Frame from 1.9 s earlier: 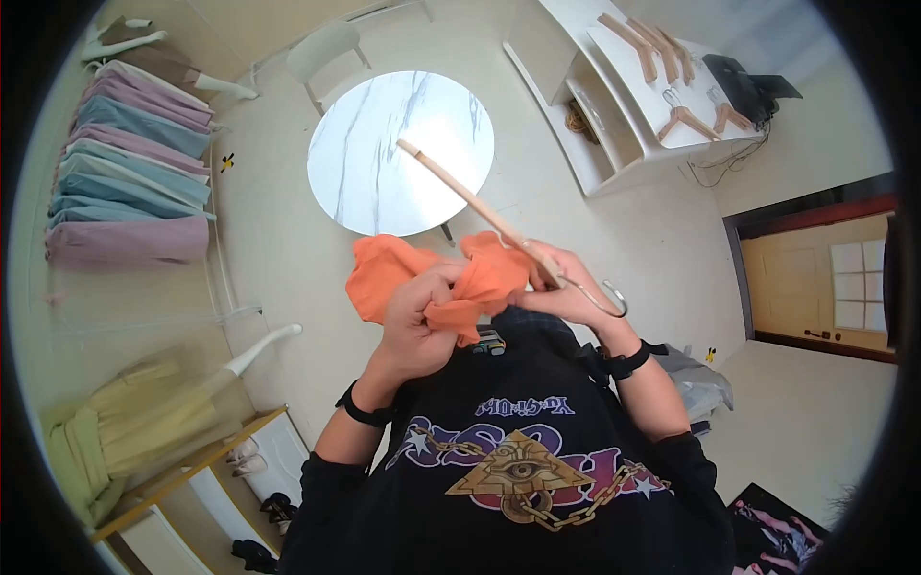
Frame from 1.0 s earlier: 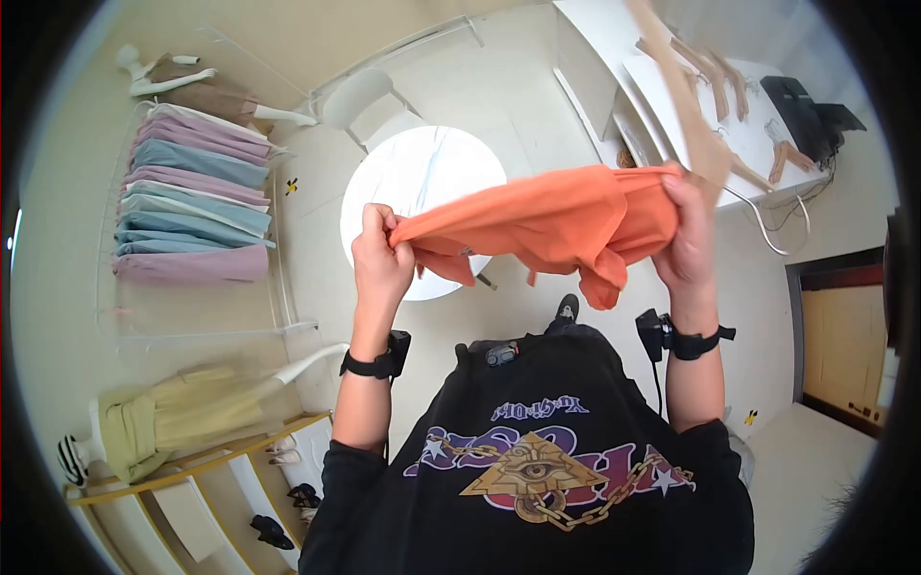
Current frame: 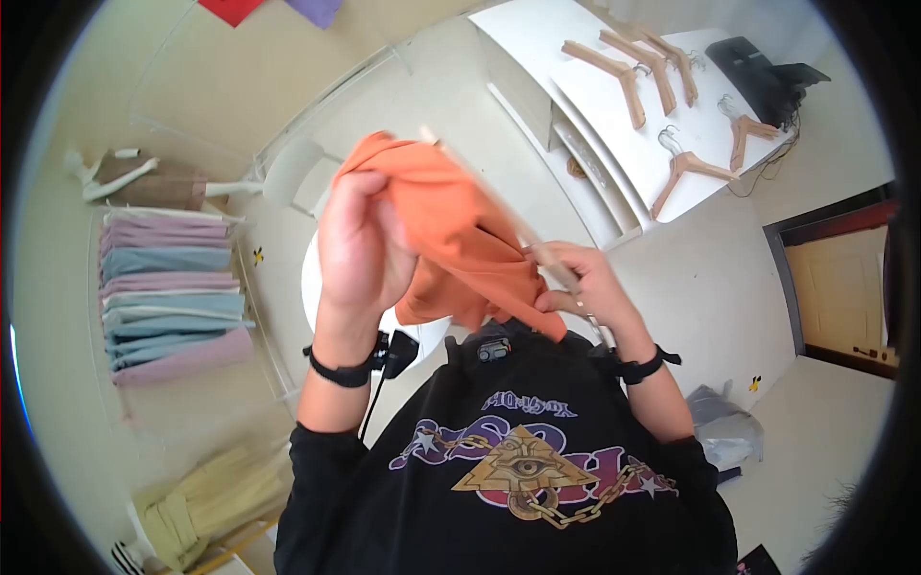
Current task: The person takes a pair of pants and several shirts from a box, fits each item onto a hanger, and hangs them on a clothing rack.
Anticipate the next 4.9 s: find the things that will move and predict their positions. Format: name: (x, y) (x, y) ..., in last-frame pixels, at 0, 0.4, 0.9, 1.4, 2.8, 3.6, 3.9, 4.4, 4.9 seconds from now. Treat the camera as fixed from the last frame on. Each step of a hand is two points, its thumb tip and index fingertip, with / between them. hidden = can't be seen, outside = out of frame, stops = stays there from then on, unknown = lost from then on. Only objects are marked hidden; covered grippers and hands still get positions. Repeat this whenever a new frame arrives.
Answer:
coral orange T-shirt: (453, 237) (414, 211) (476, 223) (476, 215) (430, 148) (377, 142) (379, 134) (404, 121) (385, 71)
wooden hanger: (544, 256) (515, 200) (445, 125) (455, 119) (489, 38) (420, 84) (414, 81) (419, 68) (400, 15)
left hand: (368, 170)/(399, 148) (276, 167)/(297, 145) (447, 267)/(417, 214) (427, 219)/(423, 201) (395, 75)/(404, 77) (310, 106)/(317, 101) (308, 130)/(314, 119) (325, 117)/(331, 102) (339, 34)/(341, 27)
right hand: (531, 306)/(524, 262) (486, 224)/(488, 230) (423, 159)/(428, 167) (436, 147)/(440, 157) (490, 34)/(478, 44) (419, 64)/(416, 90) (407, 58)/(419, 77) (413, 53)/(427, 58) outside/(403, 16)

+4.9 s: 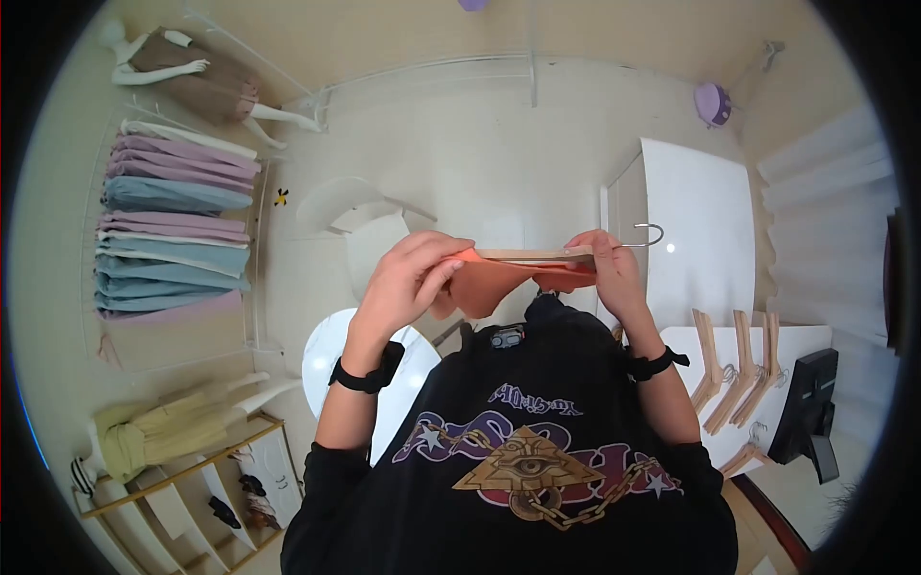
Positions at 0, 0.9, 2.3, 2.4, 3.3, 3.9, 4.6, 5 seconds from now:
coral orange T-shirt: (497, 280) (529, 140) outside outside outside outside hidden hidden
wooden hanger: (573, 254) (579, 87) outside outside outside outside hidden hidden
left hand: (457, 267)/(468, 245) (466, 79)/(471, 73) (340, 12)/(341, 10) (343, 12)/(345, 10) outside outside (515, 95)/(516, 100) (612, 182)/(614, 187)
right hand: (599, 231)/(575, 251) (594, 69)/(575, 87) outside outside outside (432, 29)/(435, 29) (452, 180)/(453, 180) (475, 239)/(475, 235)

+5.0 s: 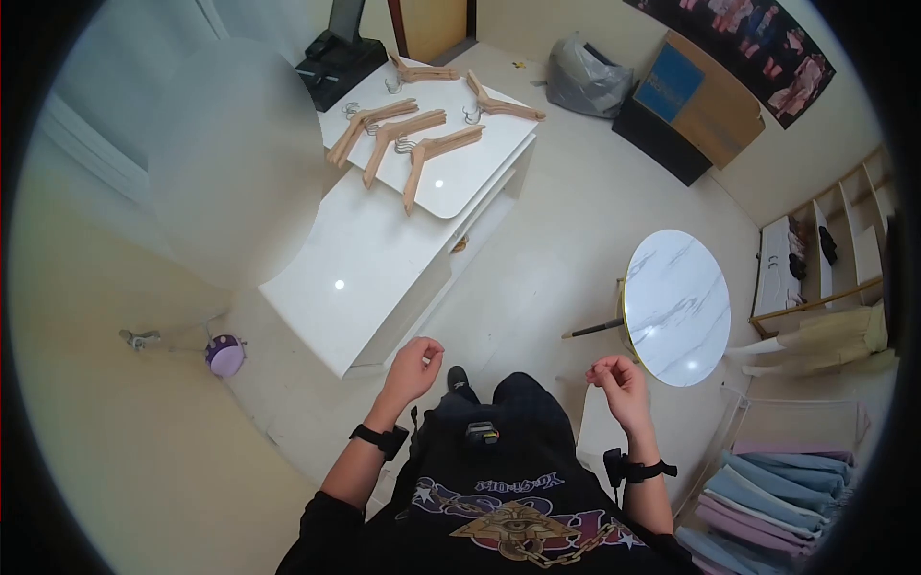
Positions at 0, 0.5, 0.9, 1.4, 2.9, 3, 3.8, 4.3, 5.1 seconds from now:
wooden hanger: (422, 149) (422, 149) (422, 149) (417, 151) (717, 86) (725, 84) (741, 87) (758, 100) (750, 83)
yellow T-shirt: hidden hidden hidden hidden (681, 66) (681, 66) (681, 66) (681, 66) (745, 53)
left hand: (441, 355)/(440, 350) (451, 223)/(446, 224) (421, 172)/(409, 168) (417, 167)/(408, 167) (706, 82)/(710, 88) (714, 81)/(718, 87) (696, 63)/(696, 65) (686, 69)/(681, 69) (737, 50)/(736, 50)
right hand: (597, 369)/(593, 372) (633, 286)/(629, 288) (599, 191)/(597, 192) (597, 145)/(596, 150) (711, 83)/(712, 84) (718, 77)/(717, 78) (737, 82)/(738, 85) (751, 100)/(754, 102) (742, 82)/(746, 84)

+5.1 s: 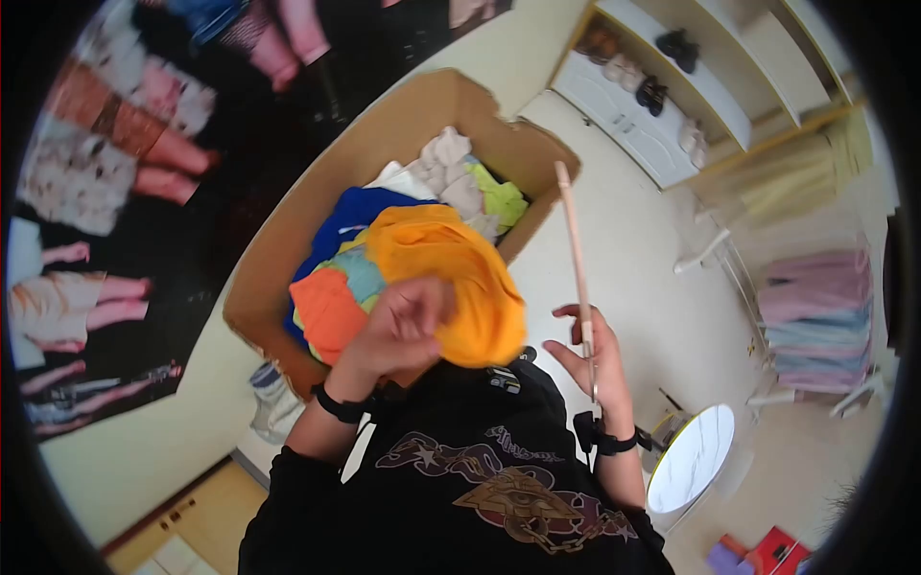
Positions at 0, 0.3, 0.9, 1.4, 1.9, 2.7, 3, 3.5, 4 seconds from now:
wooden hanger: (587, 331) (662, 348) (731, 427) (683, 461) (702, 509) (653, 463) (622, 522) (595, 561) outside
yellow T-shirt: (453, 280) (651, 369) (706, 412) (721, 431) (718, 399) (669, 438) (651, 496) (641, 548) outside
left hand: (441, 354)/(422, 329) (578, 454)/(581, 441) (665, 380)/(674, 366) (734, 397)/(733, 398) (728, 374)/(733, 376) (689, 407)/(697, 403) (663, 470)/(681, 458) (658, 537)/(665, 538) outside
right hand: (554, 338)/(573, 336) (628, 344)/(639, 344) (721, 420)/(720, 411) (679, 454)/(681, 450) (703, 503)/(703, 487) (654, 459)/(647, 458) (625, 521)/(616, 522) (598, 559)/(589, 563) outside

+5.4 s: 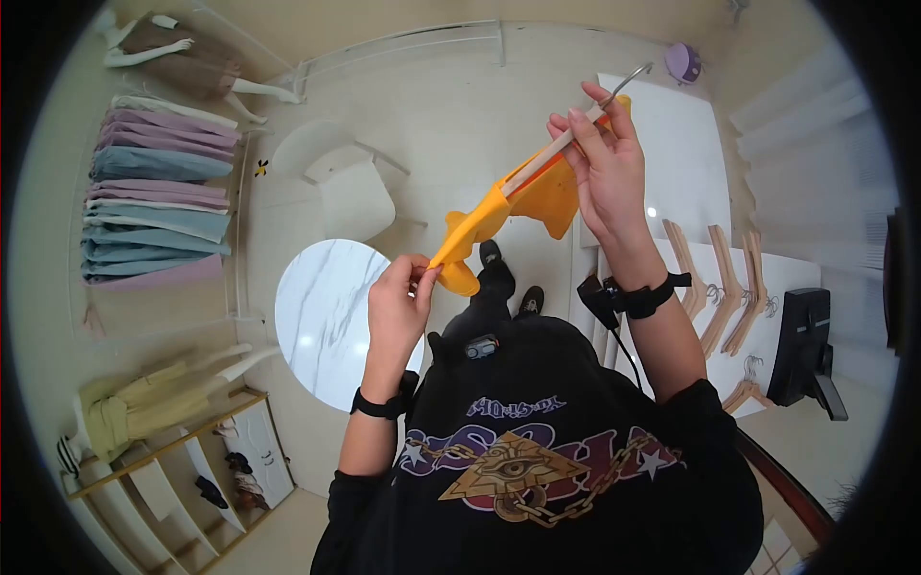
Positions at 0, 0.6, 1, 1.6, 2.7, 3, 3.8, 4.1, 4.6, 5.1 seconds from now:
wooden hanger: (587, 118) (481, 8) (382, 25) (329, 12) outside outside outside stops
yellow T-shirt: (518, 201) (505, 29) (408, 71) (338, 49) outside outside outside outside stops
left hand: (435, 269)/(427, 266) (445, 81)/(451, 50) (377, 88)/(365, 70) (322, 41)/(308, 39) (319, 10)/(317, 13) (302, 18)/(302, 21) outside/(283, 1) outside outside/(301, 1) (305, 3)/(304, 6)
right hand: (576, 111)/(580, 89) (456, 10)/outside (365, 38)/(360, 19) (313, 19)/(311, 11) outside outside outside outside outside outside

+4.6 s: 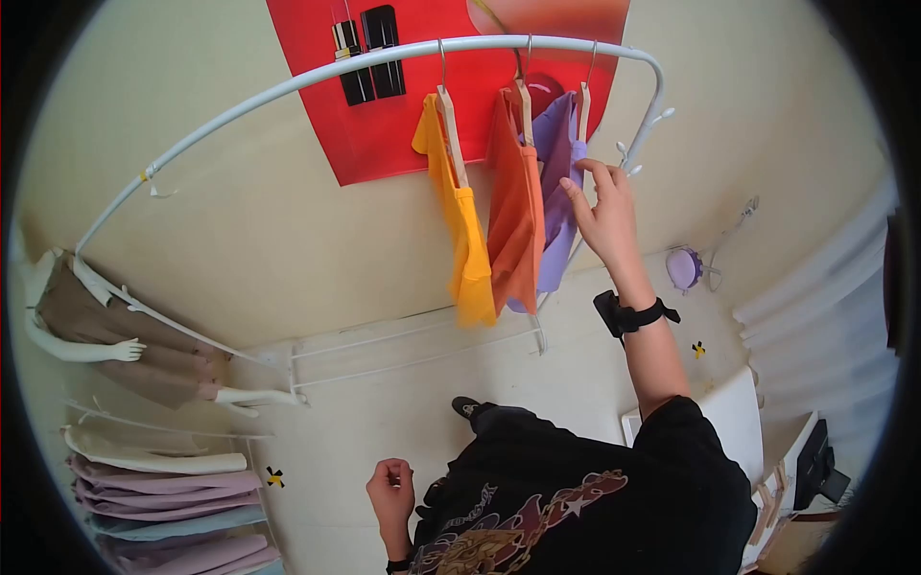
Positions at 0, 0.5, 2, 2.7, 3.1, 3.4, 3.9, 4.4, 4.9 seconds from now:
yellow T-shirt: (463, 230) (463, 230) (457, 234) (470, 301) hidden hidden hidden hidden hidden
purple T-shirt: (558, 187) (577, 202) (639, 203) hidden hidden hidden hidden hidden hidden
left hand: (403, 463)/(402, 466) (414, 472)/(412, 474) (391, 469)/(390, 470) (385, 533)/(382, 533) outside (646, 552)/(645, 548) (684, 570)/(683, 566) outside/(708, 572) outside
right hand: (564, 186)/(584, 166) (634, 182)/(637, 170) (476, 214)/(491, 204) (391, 277)/(395, 266) outside outside outside outside unknown

